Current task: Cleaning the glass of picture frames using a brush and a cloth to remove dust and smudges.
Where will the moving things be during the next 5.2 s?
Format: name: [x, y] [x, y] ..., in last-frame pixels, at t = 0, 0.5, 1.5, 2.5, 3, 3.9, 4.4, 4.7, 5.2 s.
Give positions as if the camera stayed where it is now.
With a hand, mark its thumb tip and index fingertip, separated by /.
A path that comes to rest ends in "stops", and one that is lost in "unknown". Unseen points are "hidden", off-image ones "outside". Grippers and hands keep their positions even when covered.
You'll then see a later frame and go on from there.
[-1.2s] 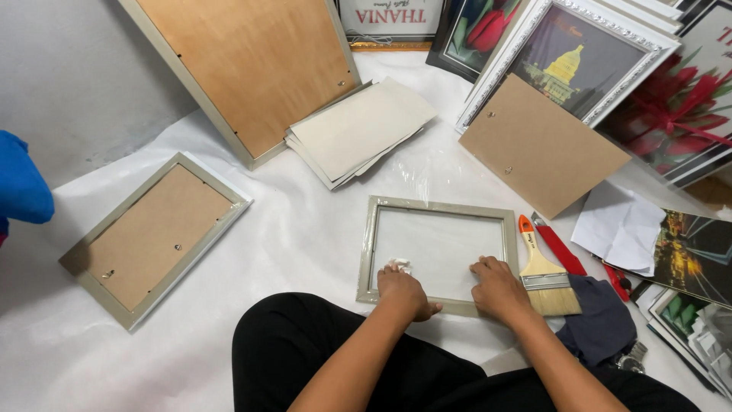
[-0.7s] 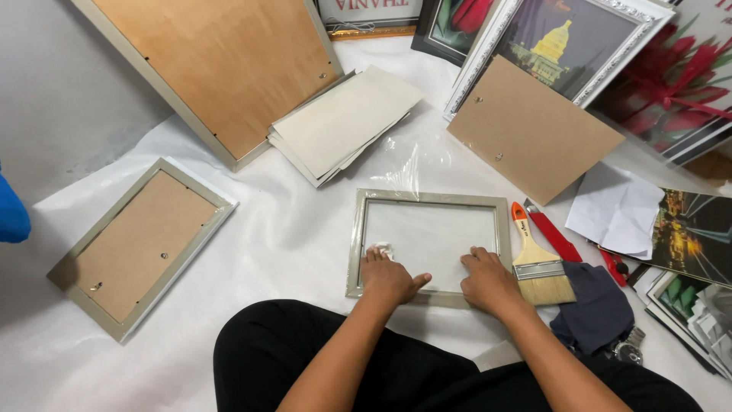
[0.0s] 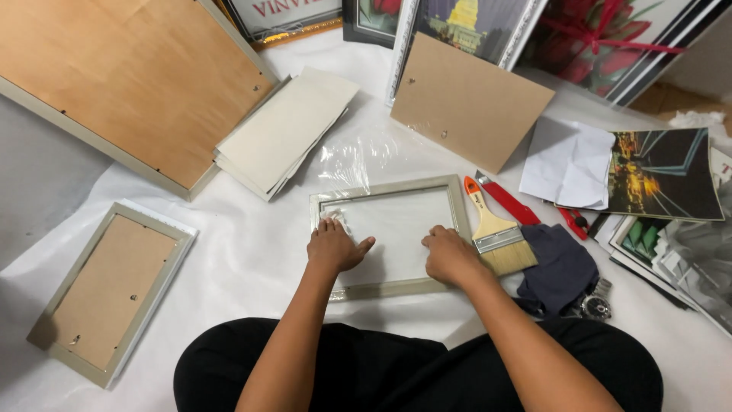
small white wiping cloth: [332, 220] [400, 258] [331, 264] [427, 212] [380, 203] [339, 265] [424, 245] [427, 240] [395, 253]
left hand: [372, 235]/[335, 223] [440, 297]/[400, 262] [378, 278]/[338, 270] [441, 252]/[433, 217] [413, 230]/[381, 209] [374, 277]/[341, 270] [428, 274]/[424, 240] [420, 236]/[423, 243] [385, 252]/[387, 252]
right hand: [438, 256]/[427, 245] [440, 249]/[431, 232] [440, 249]/[430, 235] [439, 232]/[441, 208] [435, 223]/[440, 209] [434, 225]/[438, 212] [446, 215]/[444, 200] [437, 216]/[429, 207] [400, 257]/[396, 249]

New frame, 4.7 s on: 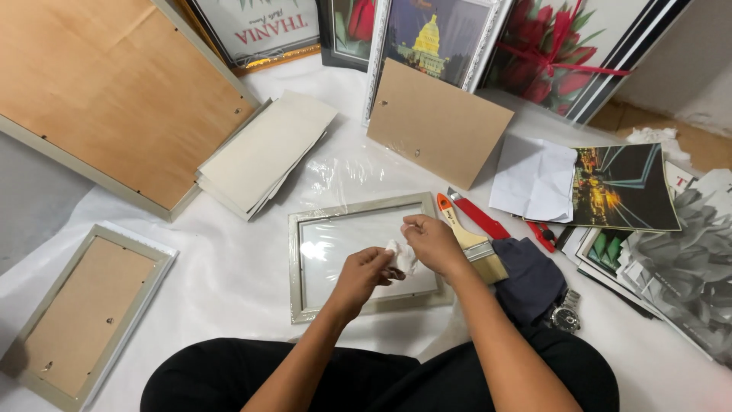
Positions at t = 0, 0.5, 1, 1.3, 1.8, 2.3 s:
small white wiping cloth: [401, 256] [371, 270] [397, 262] [391, 265] [331, 278] [321, 244]
left hand: [394, 253]/[398, 260] [361, 269]/[363, 268] [276, 273]/[271, 244] [263, 319]/[271, 276] [292, 287]/[268, 238] [297, 286]/[268, 240]
right hand: [409, 234]/[403, 226] [375, 273]/[373, 266] [399, 278]/[403, 270] [399, 286]/[395, 272] [332, 313]/[335, 284] [328, 258]/[324, 243]

